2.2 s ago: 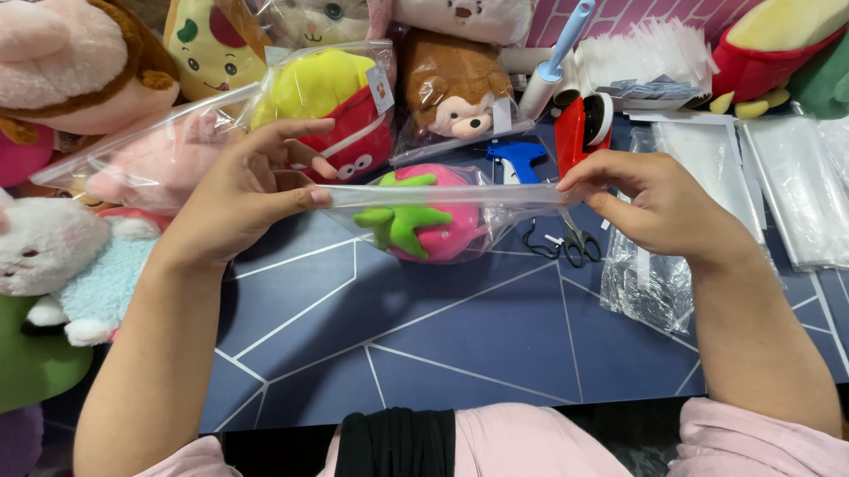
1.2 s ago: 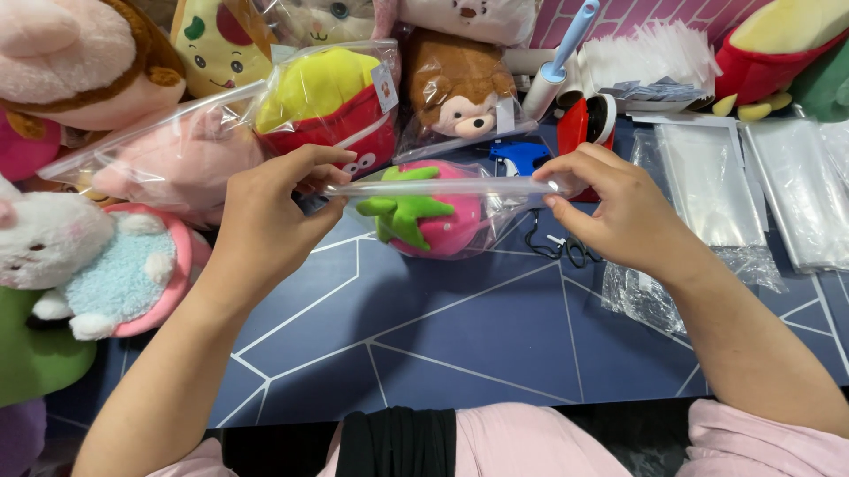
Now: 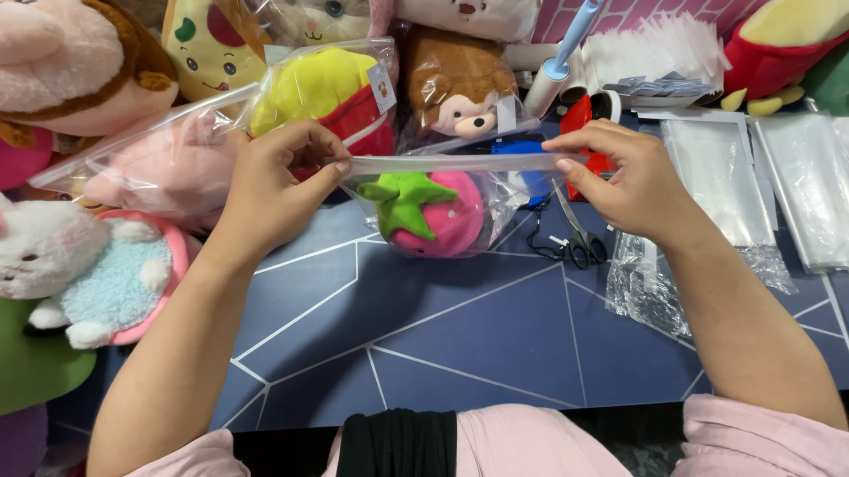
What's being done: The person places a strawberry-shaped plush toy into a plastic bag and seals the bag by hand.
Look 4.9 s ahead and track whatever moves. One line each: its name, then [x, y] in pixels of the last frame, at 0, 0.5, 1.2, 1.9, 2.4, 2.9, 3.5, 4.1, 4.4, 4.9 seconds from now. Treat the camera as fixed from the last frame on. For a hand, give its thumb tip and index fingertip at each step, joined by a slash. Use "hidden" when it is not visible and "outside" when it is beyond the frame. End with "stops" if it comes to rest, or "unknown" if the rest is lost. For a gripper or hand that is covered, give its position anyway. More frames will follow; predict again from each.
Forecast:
pink strawberry plush in clear plastic bag: [432, 211] [435, 212] [434, 212] [434, 213] [433, 208] [426, 188] [428, 220] [431, 203] [440, 216] [440, 209]
left hand: [344, 169]/[348, 152] [332, 175]/[354, 178] [332, 185]/[356, 182] [347, 214]/[358, 186] [347, 197]/[355, 172] [344, 142]/[350, 136] [361, 283]/[366, 277] [368, 285]/[373, 286] [380, 298]/[379, 296] [384, 287]/[379, 284]
right hand: [559, 158]/[547, 149] [573, 170]/[556, 174] [580, 165]/[547, 166] [544, 185]/[531, 167] [545, 174]/[534, 168] [549, 133]/[542, 134] [536, 248]/[530, 255] [518, 261]/[514, 263] [516, 269]/[516, 273] [518, 255]/[523, 256]

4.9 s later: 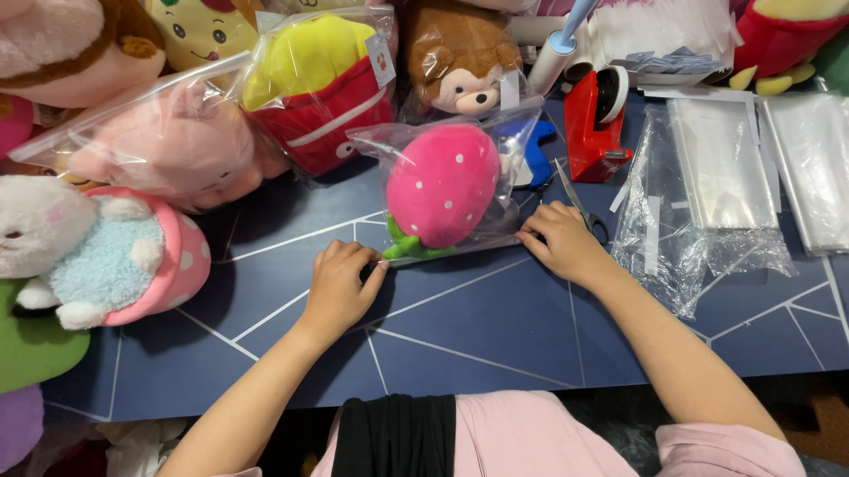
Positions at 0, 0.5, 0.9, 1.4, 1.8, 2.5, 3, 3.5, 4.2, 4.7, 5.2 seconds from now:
pink strawberry plush in clear plastic bag: [442, 188] [436, 162] stops
left hand: [385, 267]/[379, 265] [377, 238]/[376, 246] [380, 237]/[377, 245] [376, 239]/[389, 241] [383, 239]/[411, 238] [381, 241]/[409, 241] [382, 243]/[409, 241] [380, 244]/[409, 242] [379, 242]/[409, 240] [376, 248]/[410, 239] [380, 243]/[408, 242]
right hand: [521, 236]/[526, 237] [531, 215]/[534, 224] [538, 211]/[538, 223] [534, 210]/[539, 221] [541, 208]/[550, 209] [627, 146]/[620, 144] [626, 148]/[623, 152] [622, 159]/[620, 161] [613, 166]/[617, 167] [636, 172]/[633, 173] [516, 216]/[516, 211]

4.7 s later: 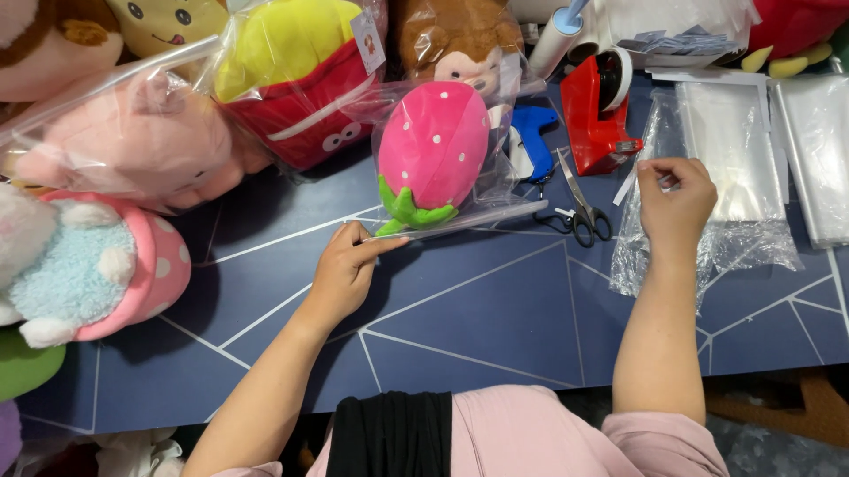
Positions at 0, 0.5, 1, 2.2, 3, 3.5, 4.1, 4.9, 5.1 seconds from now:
left hand: [369, 250]/[405, 241] [373, 245]/[403, 243] [375, 244]/[403, 243] [374, 247]/[403, 248] [367, 244]/[399, 245] [365, 244]/[396, 244] [376, 247]/[370, 242] [374, 247]/[368, 232] [374, 247]/[372, 232]
right hand: [643, 165]/[640, 166] [517, 215]/[518, 210] [513, 209]/[514, 207] [516, 233]/[525, 230] [510, 222]/[533, 235] [515, 212]/[540, 240] [533, 199]/[545, 214] [572, 181]/[581, 174] [639, 143]/[640, 139]

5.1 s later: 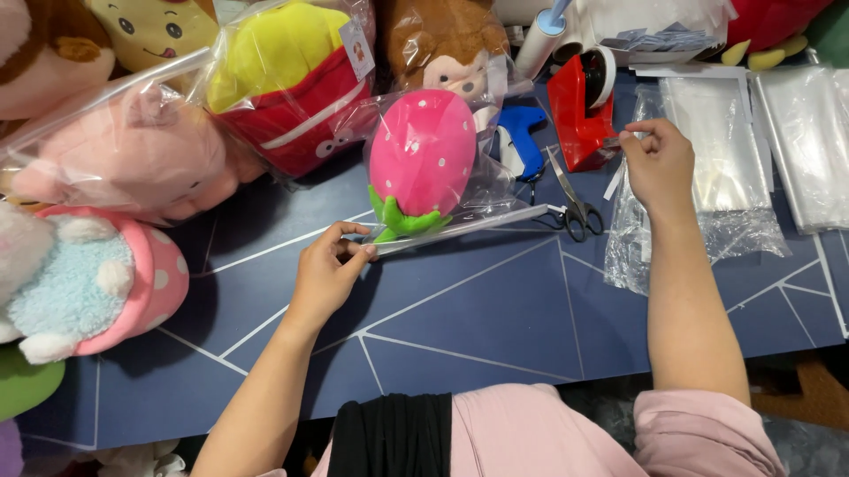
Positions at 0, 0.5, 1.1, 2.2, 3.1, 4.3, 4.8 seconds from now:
right hand: [625, 137]/[626, 133] [616, 136]/[610, 138] [625, 137]/[618, 136] [620, 151]/[616, 153] [621, 155]/[613, 159] [627, 160]/[624, 161] [438, 246]/[438, 246]

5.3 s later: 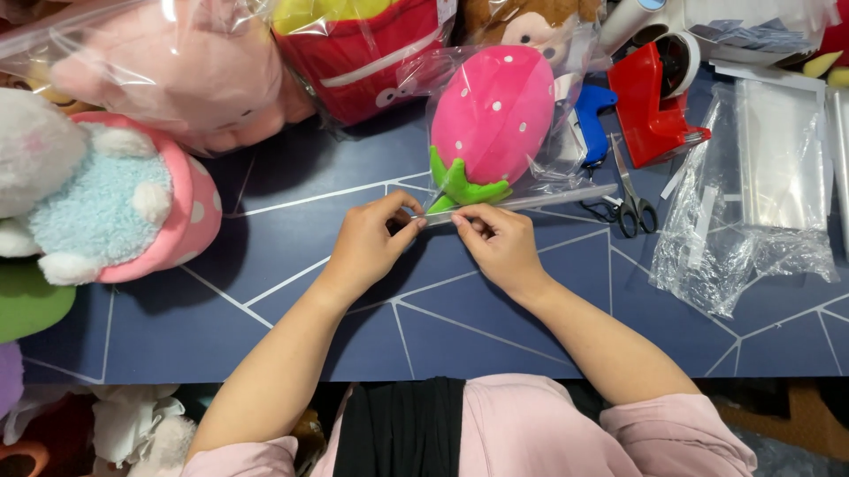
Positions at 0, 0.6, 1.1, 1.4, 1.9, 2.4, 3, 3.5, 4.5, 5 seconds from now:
pink strawberry plush in clear plastic bag: [491, 123] [488, 123] [486, 119] [486, 119] [491, 122] [504, 143] [486, 186] [461, 181] [416, 6] outside
left hand: [422, 224]/[420, 215] [423, 223]/[431, 212] [426, 228]/[432, 214] [428, 229]/[434, 215] [414, 219]/[423, 205] [419, 179]/[427, 172] [388, 135]/[386, 132] [429, 232]/[405, 157] [407, 130]/outside outside
right hand: [457, 217]/[455, 217] [456, 215]/[456, 214] [455, 212]/[475, 223] [452, 210]/[481, 224] [505, 215]/[536, 206] [591, 172]/[592, 155] [588, 164]/[588, 162] [527, 182]/[550, 100] [470, 94]/[516, 22] outside

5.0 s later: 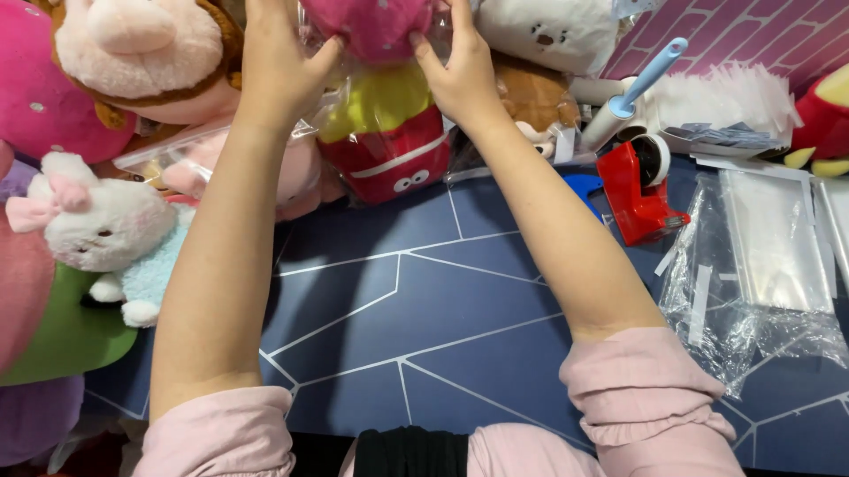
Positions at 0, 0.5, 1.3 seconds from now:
left hand: [335, 36]/outside [370, 71]/outside [472, 262]/[454, 203]
right hand: [410, 32]/outside [408, 57]/[448, 5] [490, 280]/[494, 258]

